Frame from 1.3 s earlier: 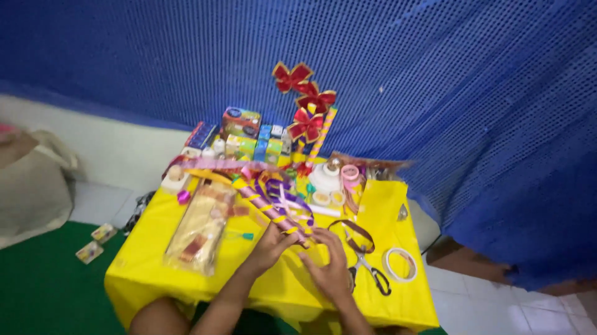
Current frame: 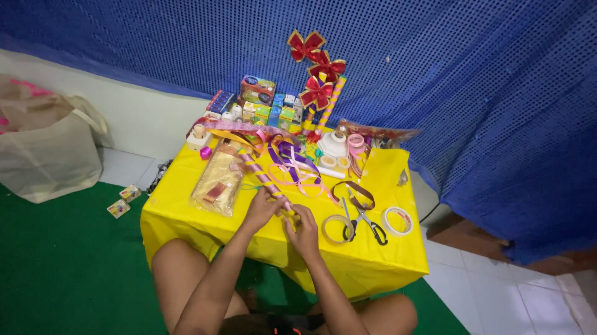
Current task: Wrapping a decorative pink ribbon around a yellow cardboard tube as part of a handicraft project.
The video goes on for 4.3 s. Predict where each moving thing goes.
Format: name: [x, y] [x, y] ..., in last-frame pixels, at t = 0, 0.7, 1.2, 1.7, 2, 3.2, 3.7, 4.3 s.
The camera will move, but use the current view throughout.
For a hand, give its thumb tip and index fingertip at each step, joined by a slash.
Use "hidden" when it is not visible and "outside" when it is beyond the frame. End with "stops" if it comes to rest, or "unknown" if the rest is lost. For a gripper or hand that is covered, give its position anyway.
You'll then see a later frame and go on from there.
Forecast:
pink tube with yellow spiral ribbon: [269, 184] [263, 184] [262, 184] [262, 182] [261, 182] [260, 180] [265, 179] [329, 175]
left hand: [284, 198]/[276, 189] [282, 195]/[273, 188] [281, 195]/[273, 187] [280, 194]/[271, 187] [281, 196]/[273, 188] [282, 195]/[273, 186] [287, 194]/[284, 192] [324, 142]/[327, 139]
right hand: [285, 218]/[291, 207] [284, 221]/[286, 204] [285, 223]/[286, 204] [289, 223]/[284, 203] [285, 223]/[285, 202] [286, 221]/[288, 202] [293, 215]/[305, 194] [330, 155]/[319, 154]

